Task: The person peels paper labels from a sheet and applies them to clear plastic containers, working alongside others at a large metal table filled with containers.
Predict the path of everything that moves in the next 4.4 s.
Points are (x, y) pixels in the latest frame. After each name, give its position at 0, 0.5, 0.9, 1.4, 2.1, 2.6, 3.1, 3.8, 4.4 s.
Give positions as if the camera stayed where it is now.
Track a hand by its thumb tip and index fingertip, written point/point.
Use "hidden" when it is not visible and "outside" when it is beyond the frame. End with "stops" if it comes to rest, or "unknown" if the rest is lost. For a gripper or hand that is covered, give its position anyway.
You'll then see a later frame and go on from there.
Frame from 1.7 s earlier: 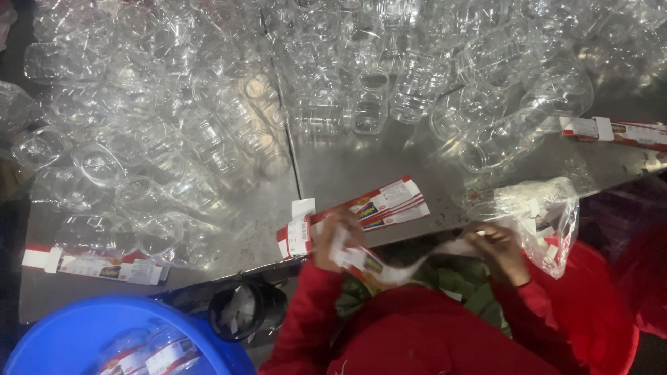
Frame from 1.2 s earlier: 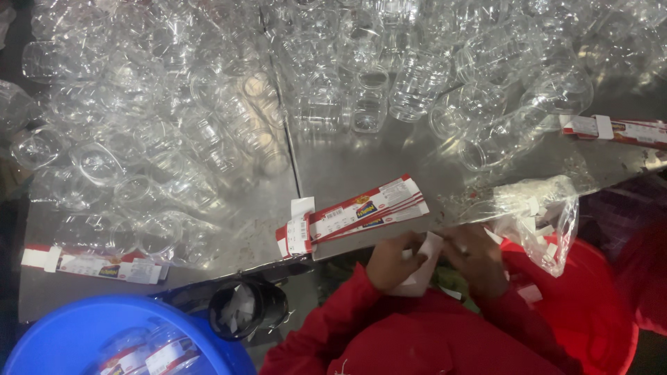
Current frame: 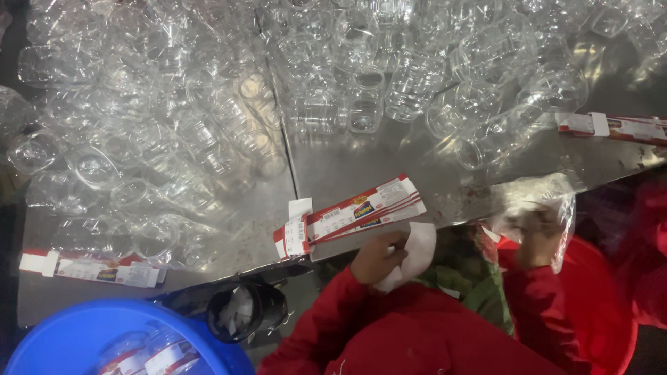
red and white paper label: (415, 255) (450, 267) (457, 260) (507, 221) (514, 226) (542, 225) (464, 274) (429, 273) (414, 234)
clear plastic jar: (317, 112) (317, 112) (317, 112) (325, 109) (330, 95) (398, 193) (411, 254) stops
left hand: (405, 254)/(402, 246) (429, 265)/(437, 251) (403, 207)/(411, 195) (353, 127)/(351, 101) (353, 112)/(345, 95) (383, 178)/(386, 175) (401, 255)/(412, 248) (396, 277)/(389, 266) (384, 232)/(387, 216)
right hand: (524, 216)/(526, 208) (515, 218)/(519, 206) (453, 241)/(446, 240) (506, 228)/(501, 223) (523, 219)/(522, 216) (558, 224)/(557, 221) (482, 270)/(473, 259) (440, 259)/(443, 260) (428, 267)/(422, 242)

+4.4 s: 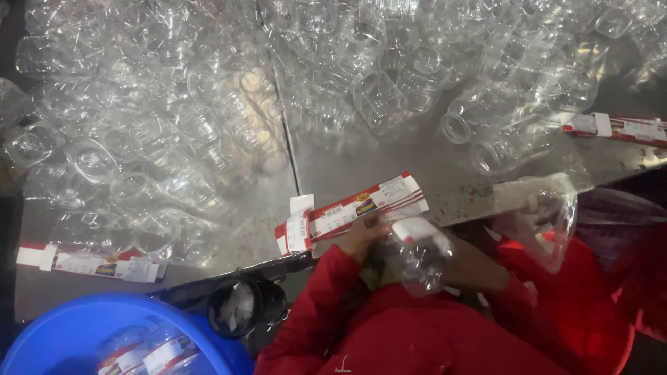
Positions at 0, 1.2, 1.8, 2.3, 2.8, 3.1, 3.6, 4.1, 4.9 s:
red and white paper label: (417, 231) (427, 236) (419, 226) (425, 246) (513, 266) hidden hidden hidden hidden
clear plastic jar: (419, 253) (410, 233) (406, 227) (417, 250) (514, 274) hidden hidden hidden hidden
red and white paper label: hidden hidden hidden hidden hidden (377, 207) (370, 200) (377, 180) (205, 231)
left hand: (387, 230)/(389, 214) (413, 247)/(388, 210) (407, 239)/(388, 212) (423, 252)/(416, 236) (393, 210)/(383, 188) (387, 216)/(381, 197) (366, 207)/(365, 207) (369, 195)/(366, 201) (262, 217)/(263, 218)
right hand: (431, 264)/(424, 239) (446, 240)/(447, 233) (427, 274)/(424, 247) (423, 271)/(421, 217) (512, 248)/(523, 242) (496, 250)/(503, 235) (465, 255)/(467, 236) (451, 257)/(450, 236) (416, 230)/(427, 196)

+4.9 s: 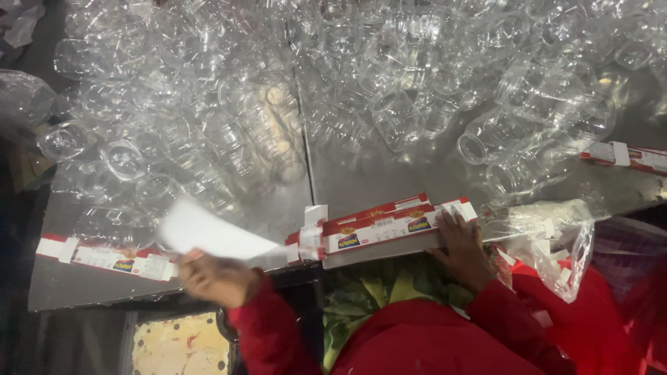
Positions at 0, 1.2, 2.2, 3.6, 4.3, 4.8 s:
red and white paper label: (221, 237) (377, 245) (384, 256) (426, 277) (417, 269) (431, 272)
left hand: (276, 228)/(277, 228) (423, 272)/(422, 259) (293, 226)/(304, 222) (421, 270)/(420, 255) (412, 263)/(410, 250) (419, 268)/(420, 259)
right hand: (428, 250)/(440, 216) (432, 264)/(429, 250) (466, 258)/(459, 250) (458, 254)/(457, 239) (504, 243)/(498, 248) (572, 241)/(563, 237)

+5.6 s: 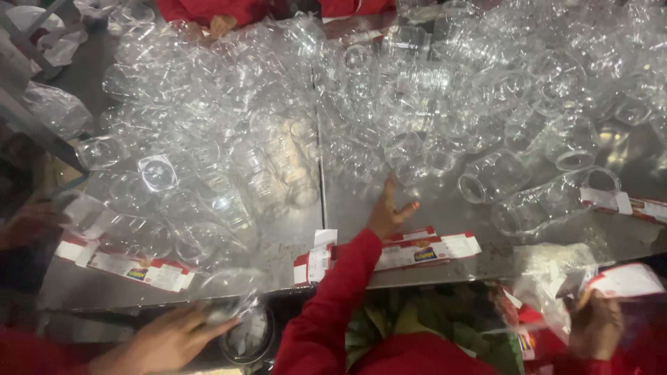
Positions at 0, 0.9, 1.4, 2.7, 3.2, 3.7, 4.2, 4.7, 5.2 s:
red and white paper label: (620, 283) (513, 306) (451, 330) (434, 272) (436, 293) (449, 315) hidden hidden hidden
clear plastic jar: (354, 165) (415, 295) (425, 310) (421, 261) (423, 285) (437, 307) hidden hidden hidden
red and white paper label: hidden hidden hidden hidden hidden hidden hidden (406, 252) (423, 230)
left hand: (417, 205)/(392, 170) (411, 257)/(415, 237) (408, 316)/(406, 311) (392, 269)/(391, 264) (408, 293)/(397, 291) (431, 313)/(427, 298) (414, 283)/(410, 267) (397, 262)/(397, 257) (394, 258)/(390, 259)
right hand: (596, 293)/(596, 284) (522, 300)/(520, 300) (466, 328)/(471, 333) (454, 303)/(451, 291) (461, 305)/(456, 293) (459, 298)/(460, 285) (491, 319)/(497, 299) (472, 328)/(471, 301) (458, 332)/(457, 312)

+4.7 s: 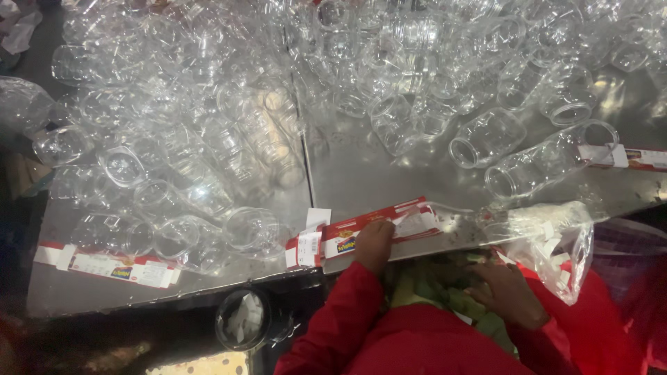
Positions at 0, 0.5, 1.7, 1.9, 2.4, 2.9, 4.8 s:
red and white paper label: (401, 222) (418, 199) (424, 287) (431, 272) (433, 268) (389, 252) (412, 277)
left hand: (392, 233)/(391, 228) (389, 229)/(384, 230) (430, 278)/(437, 268) (424, 273)/(427, 260) (418, 271)/(422, 263) (354, 224)/(354, 218) (409, 268)/(412, 249)
right hand: (469, 292)/(468, 265) (456, 297)/(454, 278) (445, 275)/(443, 265) (479, 247)/(473, 257) (481, 243)/(473, 248) (428, 305)/(424, 300) (501, 249)/(501, 248)

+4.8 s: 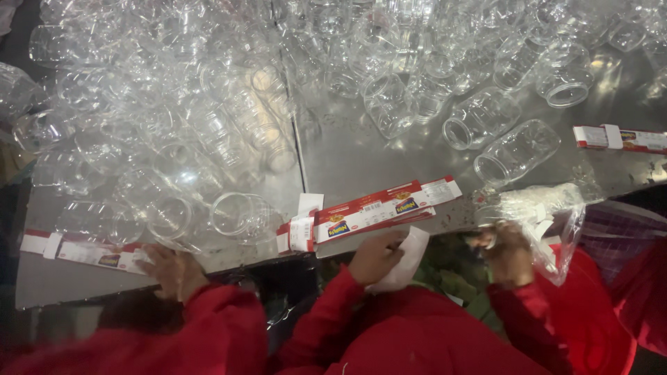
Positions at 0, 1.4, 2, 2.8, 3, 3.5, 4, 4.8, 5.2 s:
red and white paper label: (404, 260) (554, 210) (460, 270) (420, 271) (420, 262) (414, 225) (423, 248) (427, 270) (440, 276)
clear plastic jar: (244, 217) (247, 209) (405, 256) (408, 259) (414, 250) (403, 211) (411, 242) (418, 260) (436, 268)
left hand: (402, 252)/(405, 233) (261, 214)/(257, 202) (395, 258)/(400, 234) (392, 274)/(380, 254) (391, 255)/(385, 219) (374, 228)/(373, 215) (395, 246)/(382, 246) (406, 260)/(402, 251) (434, 272)/(430, 258)
right hand: (493, 232)/(492, 231) (545, 221)/(544, 220) (478, 263)/(476, 262) (433, 255)/(432, 250) (428, 260)/(424, 240) (438, 257)/(433, 247) (444, 261)/(439, 246) (448, 244)/(455, 242) (450, 288)/(443, 231)

